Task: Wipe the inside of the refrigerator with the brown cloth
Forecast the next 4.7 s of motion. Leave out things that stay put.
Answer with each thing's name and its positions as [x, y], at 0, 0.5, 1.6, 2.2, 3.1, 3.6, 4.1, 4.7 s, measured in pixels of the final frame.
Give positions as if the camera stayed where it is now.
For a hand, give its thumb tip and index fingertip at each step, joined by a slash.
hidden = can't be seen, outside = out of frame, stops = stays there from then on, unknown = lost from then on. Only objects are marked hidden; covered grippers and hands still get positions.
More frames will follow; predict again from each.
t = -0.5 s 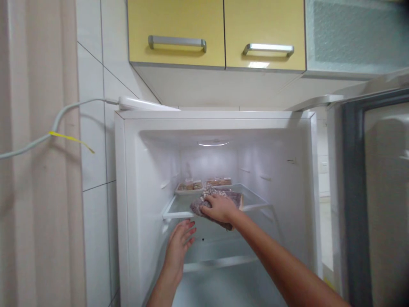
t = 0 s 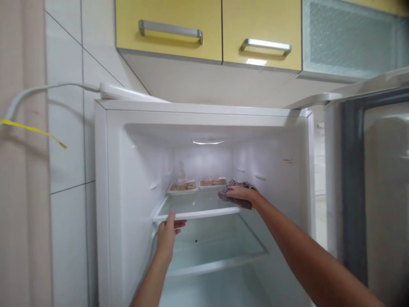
brown patterned cloth: [236, 194] [233, 191] [258, 180] [240, 174] [268, 170] [245, 155] [240, 161] [270, 177]
right hand: [226, 196]/[225, 193] [224, 192]/[225, 187] [248, 181]/[244, 177] [234, 181]/[233, 178] [258, 172]/[254, 168] [240, 155]/[238, 154] [237, 166]/[233, 163] [264, 186]/[256, 173]

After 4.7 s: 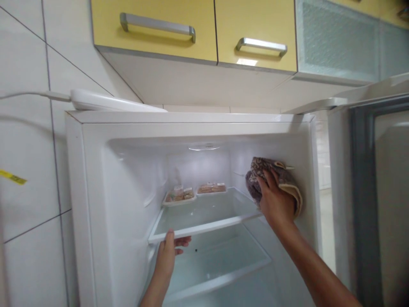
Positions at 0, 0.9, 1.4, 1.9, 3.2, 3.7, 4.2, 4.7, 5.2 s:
brown patterned cloth: [273, 183] [228, 163] [187, 167] [202, 173] [181, 182] [200, 175] [168, 167] [159, 195] [141, 209]
left hand: [176, 226]/[188, 238] [173, 228]/[189, 241] [172, 230]/[189, 243] [172, 229]/[188, 242] [173, 228]/[190, 241] [172, 227]/[191, 240] [173, 227]/[191, 239] [195, 249]/[196, 262] [177, 209]/[181, 196]
right hand: [267, 193]/[257, 179] [228, 164]/[233, 158] [183, 174]/[180, 162] [204, 178]/[195, 175] [180, 187]/[174, 181] [203, 177]/[202, 169] [169, 168]/[170, 160] [155, 215]/[154, 196] [191, 217]/[183, 196]

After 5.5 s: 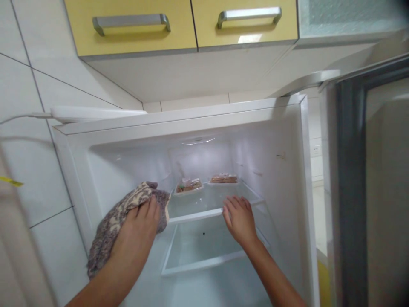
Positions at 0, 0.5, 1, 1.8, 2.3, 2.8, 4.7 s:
brown patterned cloth: [127, 222] [160, 178] [164, 179] [146, 166] [166, 167] [165, 176] hidden
left hand: [149, 222]/[160, 205] [171, 180]/[171, 176] [173, 181]/[177, 178] [156, 168]/[156, 166] [171, 171]/[171, 166] [169, 175]/[172, 176] unknown

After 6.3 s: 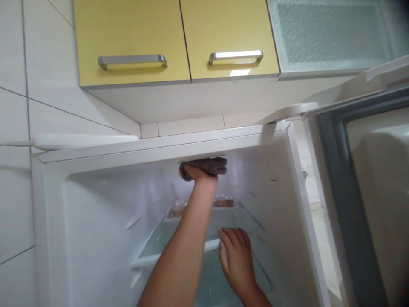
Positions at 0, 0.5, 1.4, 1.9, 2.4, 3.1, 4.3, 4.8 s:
brown patterned cloth: [183, 172] [209, 167] [237, 162] [226, 162] [187, 168] [199, 166] [218, 164] [155, 175]
right hand: [224, 245]/[216, 235] [217, 175]/[212, 166] [242, 154]/[226, 141] [240, 153]/[221, 148] [195, 164]/[185, 157] [216, 160]/[207, 158] [232, 156]/[217, 154] [176, 166]/[162, 158]

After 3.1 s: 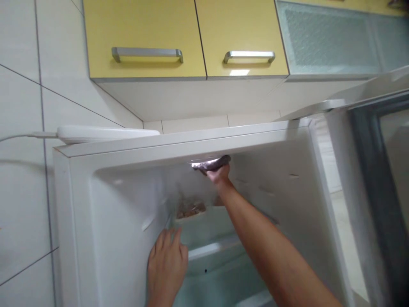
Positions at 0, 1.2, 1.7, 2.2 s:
brown patterned cloth: [211, 164] [233, 160] [172, 172] [251, 164]
right hand: [228, 157]/[220, 155] [247, 153]/[233, 151] [192, 163]/[178, 154] [271, 152]/[259, 138]

